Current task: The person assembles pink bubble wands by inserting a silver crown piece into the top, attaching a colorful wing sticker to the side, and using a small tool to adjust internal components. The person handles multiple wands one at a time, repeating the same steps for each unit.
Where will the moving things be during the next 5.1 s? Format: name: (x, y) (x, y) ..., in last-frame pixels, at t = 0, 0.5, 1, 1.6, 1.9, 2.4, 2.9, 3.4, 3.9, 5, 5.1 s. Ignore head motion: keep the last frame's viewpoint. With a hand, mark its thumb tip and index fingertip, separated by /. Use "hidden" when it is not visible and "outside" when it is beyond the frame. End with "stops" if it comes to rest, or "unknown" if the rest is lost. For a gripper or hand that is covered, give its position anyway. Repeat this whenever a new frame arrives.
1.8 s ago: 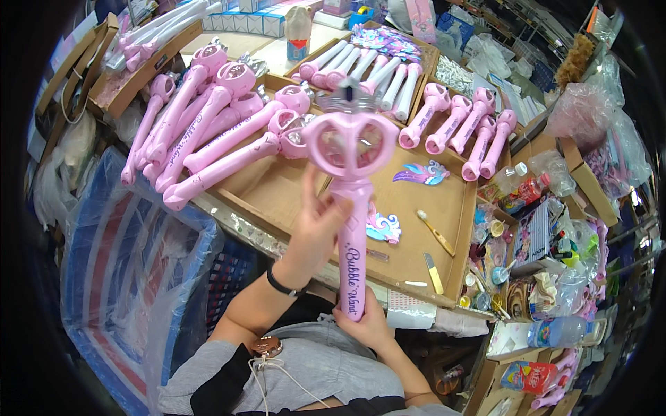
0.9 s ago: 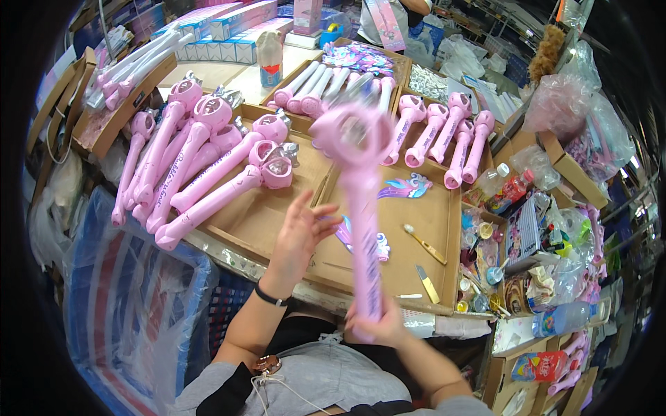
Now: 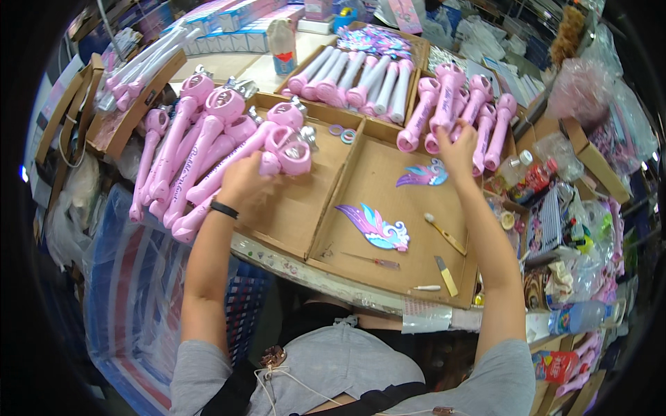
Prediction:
pink bubble wand with silver crown: (250, 177) (222, 225) (267, 255) (294, 252) (303, 253) (310, 255) (318, 262) (326, 265) (326, 265) (301, 248) (301, 247)
small red-handled screwdriver: (377, 261) (379, 266) (382, 270) (343, 343) (372, 287) (375, 290) (379, 288) (389, 283) (391, 286) (396, 306) (391, 307)
left hand: (271, 175)/(260, 153) (200, 230)/(236, 189) (219, 235)/(270, 220) (236, 229)/(298, 207) (257, 228)/(311, 210) (274, 238)/(317, 219) (290, 245)/(327, 229) (335, 262)/(327, 227) (292, 231)/(335, 231) (264, 199)/(320, 205) (263, 196)/(318, 202)
right hand: (439, 134)/(454, 128) (387, 271)/(397, 261) (384, 268)/(392, 258) (342, 347)/(339, 340) (378, 288)/(386, 279) (379, 284)/(389, 277) (383, 285)/(391, 277) (393, 280)/(396, 274) (399, 281)/(408, 278) (399, 307)/(416, 298) (395, 310)/(413, 300)

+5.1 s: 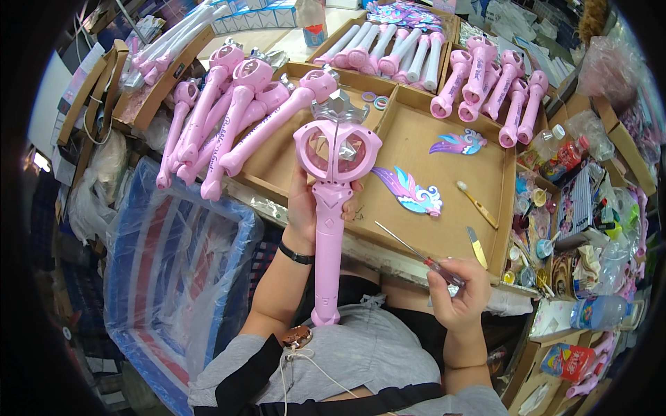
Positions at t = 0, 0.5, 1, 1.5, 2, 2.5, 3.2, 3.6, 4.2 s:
pink bubble wand with silver crown: (331, 204) (339, 210) (348, 212) (357, 218) (360, 222) (353, 218) (355, 222) (341, 213) (350, 219)
small red-handled screwdriver: (425, 258) (416, 255) (403, 236) (416, 233) (417, 235) (396, 248) (404, 247) (410, 248) (407, 239)
left hand: (294, 153)/(351, 159) (303, 156)/(358, 157) (308, 163)/(365, 169) (336, 185)/(365, 182) (338, 189)/(363, 180) (320, 172)/(368, 177) (334, 197)/(356, 185) (301, 170)/(358, 174) (316, 182)/(362, 185)
right hand: (425, 274)/(445, 263) (414, 269)/(435, 257) (404, 252)/(419, 240) (420, 238)/(421, 245) (425, 242)/(423, 239) (399, 265)/(411, 253) (411, 250)/(410, 249) (413, 264)/(423, 253) (412, 246)/(417, 244)

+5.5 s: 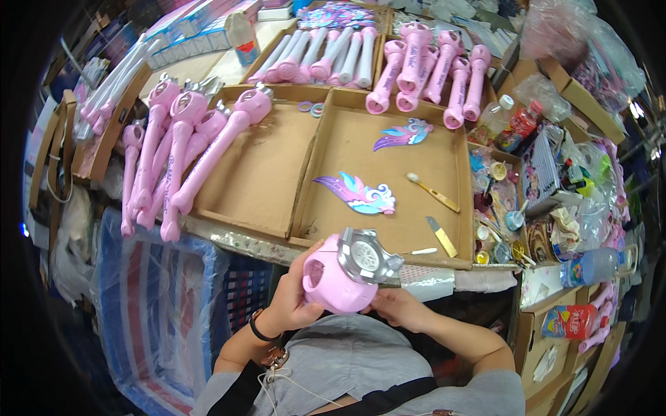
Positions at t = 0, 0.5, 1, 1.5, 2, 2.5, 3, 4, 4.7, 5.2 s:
pink bubble wand with silver crown: (335, 281) (353, 296) (346, 294) (321, 245) (330, 250) (334, 255) (346, 263) (358, 266) (333, 261) (285, 269)
small red-handled screwdriver: hidden hidden hidden (384, 263) (385, 269) (383, 274) (376, 298) (376, 310) (405, 282) (409, 295)
left hand: (327, 305)/(318, 242) (331, 329)/(334, 250) (324, 293)/(346, 249) (292, 208)/(329, 207) (307, 222)/(329, 206) (324, 235)/(324, 205) (337, 249)/(338, 216) (353, 281)/(348, 236) (321, 289)/(306, 214) (250, 247)/(281, 221)
right hand: (368, 292)/(369, 306) (370, 315)/(373, 326) (378, 302)/(398, 323) (392, 273)/(396, 265) (385, 277)/(390, 269) (383, 281)/(393, 278) (385, 280)/(395, 304) (377, 300)/(402, 322) (409, 290)/(420, 280) (411, 298)/(421, 292)

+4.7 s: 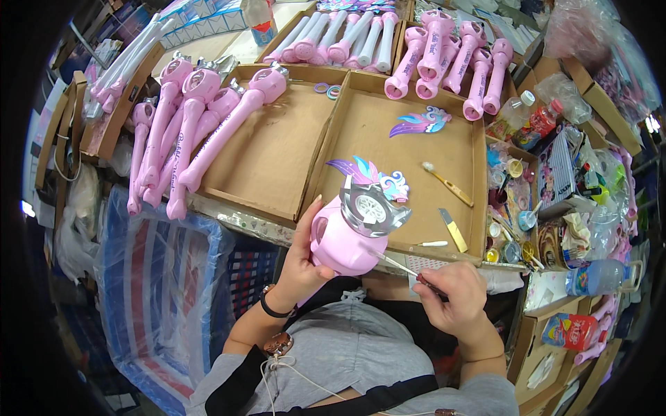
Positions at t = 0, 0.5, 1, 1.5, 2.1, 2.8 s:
pink bubble wand with silver crown: (341, 248) (291, 253) (298, 261) (316, 312) (330, 322) (308, 263)
small red-handled screwdriver: (414, 275) (417, 289) (403, 299) (400, 300) (398, 301) (392, 269)
left hand: (327, 276)/(316, 198) (256, 229)/(290, 203) (256, 256)/(304, 211) (294, 270)/(334, 274) (319, 358)/(331, 269) (282, 272)/(318, 222)
right hand: (418, 284)/(429, 274) (419, 292)/(430, 287) (402, 306)/(413, 299) (412, 304)/(400, 299) (392, 309)/(399, 308) (397, 279)/(401, 284)

